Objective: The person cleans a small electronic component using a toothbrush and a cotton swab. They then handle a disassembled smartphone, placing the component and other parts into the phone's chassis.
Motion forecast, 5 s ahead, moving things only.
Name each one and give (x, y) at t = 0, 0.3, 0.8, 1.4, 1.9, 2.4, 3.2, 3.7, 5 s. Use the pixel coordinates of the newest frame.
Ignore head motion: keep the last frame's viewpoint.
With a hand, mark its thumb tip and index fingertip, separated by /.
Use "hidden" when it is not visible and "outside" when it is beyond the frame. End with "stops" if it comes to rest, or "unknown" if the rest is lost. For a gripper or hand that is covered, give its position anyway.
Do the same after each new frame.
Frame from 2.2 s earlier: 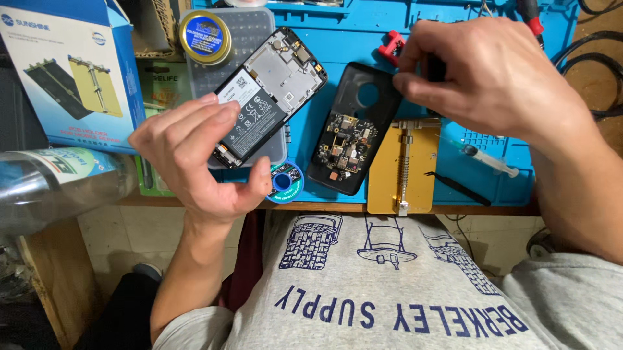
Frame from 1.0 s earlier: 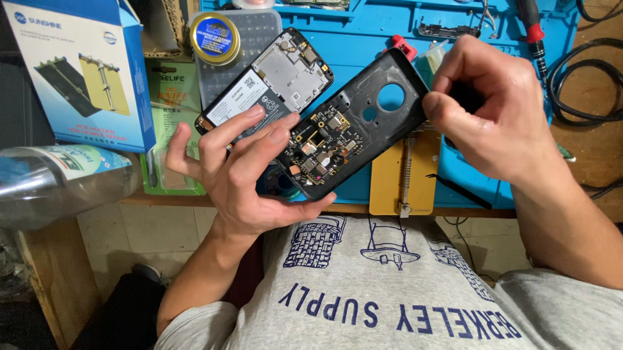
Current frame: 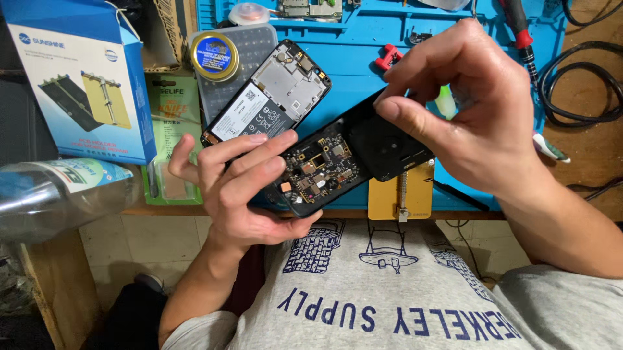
black phone back cover with circuit board: (341, 156) (339, 156) (338, 163) (339, 163) (275, 114) (273, 111) (287, 132) (297, 131) (300, 130)
black plastic inner phone cover: (391, 141) (394, 121) (386, 139) (375, 145) (296, 90) (291, 86) (316, 114) (328, 117) (328, 118)
left hand: (322, 212)/(279, 166) (312, 216)/(265, 168) (302, 218)/(258, 165) (301, 219)/(256, 168) (266, 188)/(177, 135) (267, 166)/(187, 123) (275, 181)/(218, 122) (278, 181)/(225, 135) (265, 177)/(211, 118)
right hand: (383, 100)/(404, 72) (408, 75)/(448, 58) (391, 136)/(397, 105) (377, 196)/(361, 111) (318, 141)/(272, 51) (310, 135)/(266, 52) (327, 139)/(296, 70) (343, 164)/(336, 90) (331, 158)/(310, 82)

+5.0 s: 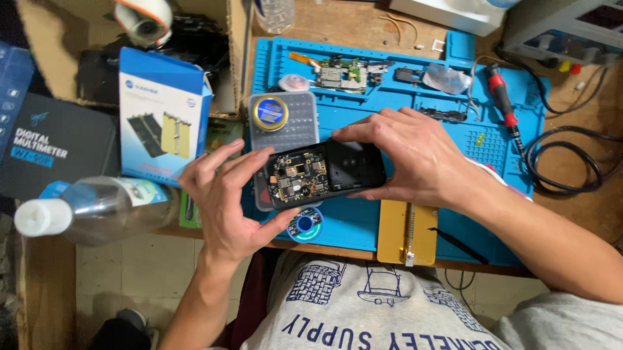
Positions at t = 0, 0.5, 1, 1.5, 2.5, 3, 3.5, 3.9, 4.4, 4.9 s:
black phone back cover with circuit board: (325, 173) (354, 160) (476, 35) (480, 2) outside outside outside outside outside hidden
black plastic inner phone cover: (354, 165) (385, 156) (502, 57) (499, 26) (457, 22) (457, 19) (450, 9) outside outside hidden
left hand: (299, 207)/(264, 156) (301, 202)/(266, 156) (300, 202)/(263, 156) (297, 201)/(264, 153) (285, 202)/(265, 161) (284, 200)/(260, 161) (284, 203)/(261, 163) (282, 201)/(259, 162) (286, 202)/(261, 159) (309, 205)/(286, 166)
right hand: (352, 198)/(342, 137) (376, 187)/(375, 126) (463, 83)/(529, 47) (457, 51)/(527, 27) (426, 36)/(491, 9) (427, 55)/outside (424, 54)/outside (417, 22)/outside (428, 30)/outside (443, 139)/(468, 81)

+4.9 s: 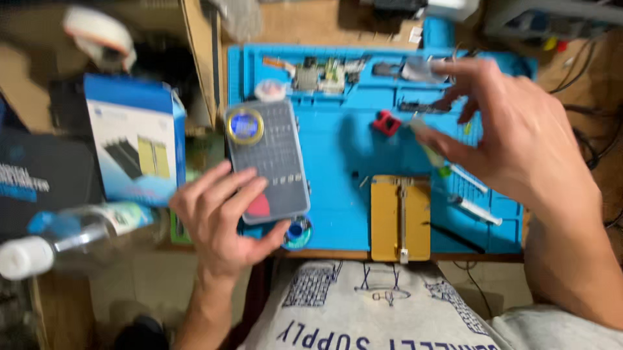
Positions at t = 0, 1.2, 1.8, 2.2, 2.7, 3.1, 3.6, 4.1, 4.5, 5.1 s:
gold metal PCB holder: (400, 218) (400, 218) (400, 218) (411, 217) (466, 210) (433, 195) (430, 188) (441, 198) (439, 203) (436, 204)
small black rubber foot: (355, 175) (355, 175) hidden hidden hidden hidden (440, 229) hidden hidden hidden
left hand: (289, 221)/(262, 183) (355, 188)/(355, 175) (350, 173)/(351, 180) (367, 224)/(383, 225) (390, 229)/(383, 224) (426, 226)/(419, 225) (446, 230)/(436, 229) (453, 261)/(454, 260) (452, 246)/(448, 239) (451, 249)/(453, 238)
right hand: (423, 139)/(443, 77) (424, 251)/(440, 222) (402, 258)/(408, 245) (439, 267)/(435, 243) (526, 202)/(499, 218) (490, 181)/(459, 171) (479, 181)/(457, 163) (485, 229)/(483, 199) (478, 236)/(475, 209) (475, 237)/(470, 211)

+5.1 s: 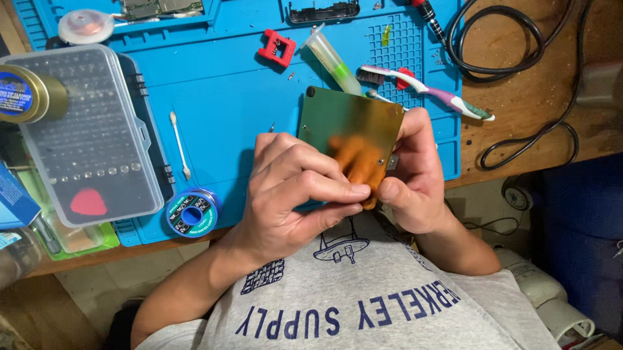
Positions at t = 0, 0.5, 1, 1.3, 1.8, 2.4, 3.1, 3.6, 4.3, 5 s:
gold metal PCB holder: (349, 144) (344, 143) (342, 141) (342, 141) (346, 137) (348, 165) (341, 192) (347, 195) (395, 150) (394, 140)
small metal screwdriver bit: (272, 128) (272, 128) (272, 128) (272, 128) (272, 128) (272, 128) (272, 128) (272, 128) (272, 128) (267, 140)
left hand: (360, 206)/(364, 190) (357, 208)/(359, 196) (361, 209)/(353, 188) (360, 210)/(357, 196) (347, 196)/(356, 197) (320, 205)/(320, 208) (327, 237)/(327, 237) (311, 235)/(323, 242) (264, 158)/(244, 142) (223, 126)/(242, 146)
right hand: (387, 184)/(387, 146) (380, 188)/(382, 146) (379, 189)/(382, 149) (380, 188)/(380, 145) (380, 191)/(388, 152) (349, 207)/(345, 199) (371, 205)/(398, 166) (373, 194)/(370, 194) (421, 158)/(444, 145) (431, 121)/(464, 107)

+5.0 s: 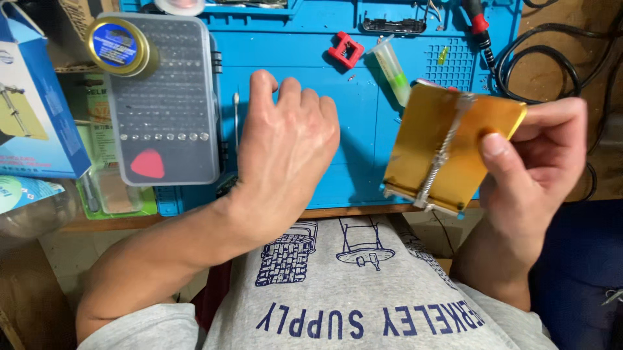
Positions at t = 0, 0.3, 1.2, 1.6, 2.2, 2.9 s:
gold metal PCB holder: (451, 148) (440, 141) (299, 130) (297, 123) (321, 114) (321, 114)
small metal screwdriver bit: (327, 132) (325, 136) (240, 149) (292, 154) (371, 162) (442, 170)
left hand: (288, 112)/(303, 133) (302, 129)/(300, 143) (235, 142)/(229, 137) (281, 132)/(277, 152) (419, 168)/(421, 174) (447, 163)/(435, 161)
right hand: (492, 133)/(523, 126) (477, 127)/(508, 113) (324, 112)/(331, 82) (328, 140)/(341, 82) (430, 181)/(435, 185) (461, 170)/(456, 167)

